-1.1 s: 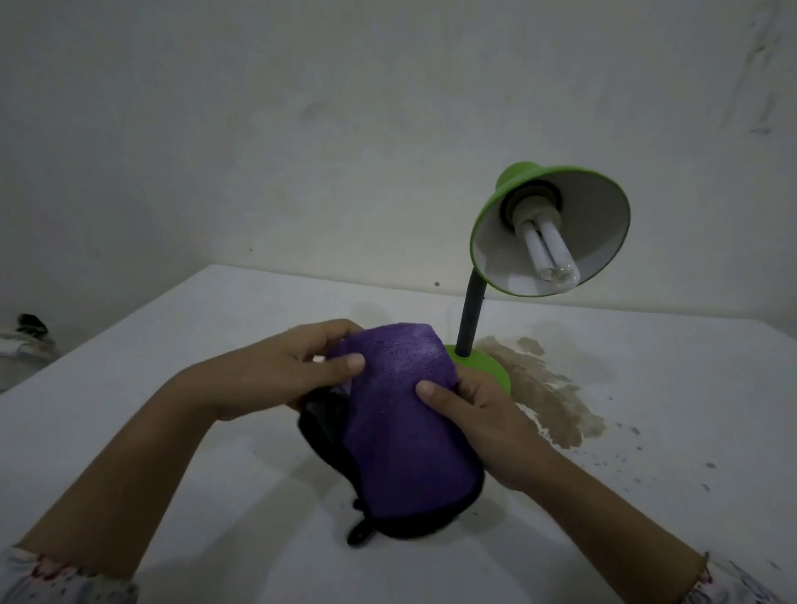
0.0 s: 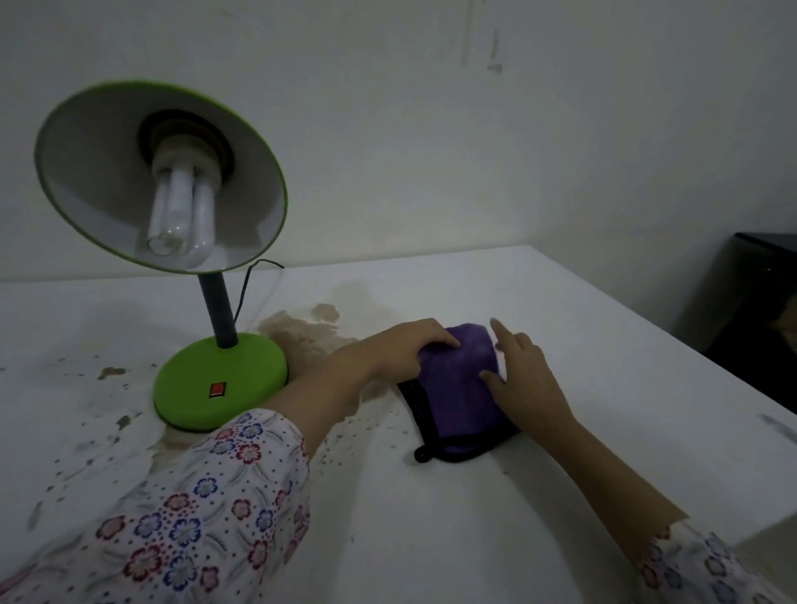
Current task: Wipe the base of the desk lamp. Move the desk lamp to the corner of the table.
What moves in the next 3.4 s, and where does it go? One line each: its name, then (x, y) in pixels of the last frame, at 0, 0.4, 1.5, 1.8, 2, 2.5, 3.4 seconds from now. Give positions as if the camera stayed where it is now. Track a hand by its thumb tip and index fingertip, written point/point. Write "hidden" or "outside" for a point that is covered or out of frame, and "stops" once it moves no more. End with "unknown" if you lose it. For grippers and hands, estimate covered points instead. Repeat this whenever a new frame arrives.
green desk lamp: (199, 249) (199, 249) (206, 251) (211, 251) (171, 245) outside outside
left hand: (408, 360)/(453, 343) (404, 353)/(432, 334) (225, 283)/(201, 248) (198, 267)/(194, 263) (151, 256)/(140, 237) outside outside
right hand: (479, 367)/(491, 320) (451, 385)/(464, 345) (169, 424)/(239, 324) (165, 423)/(223, 324) (119, 421)/(182, 316) outside outside

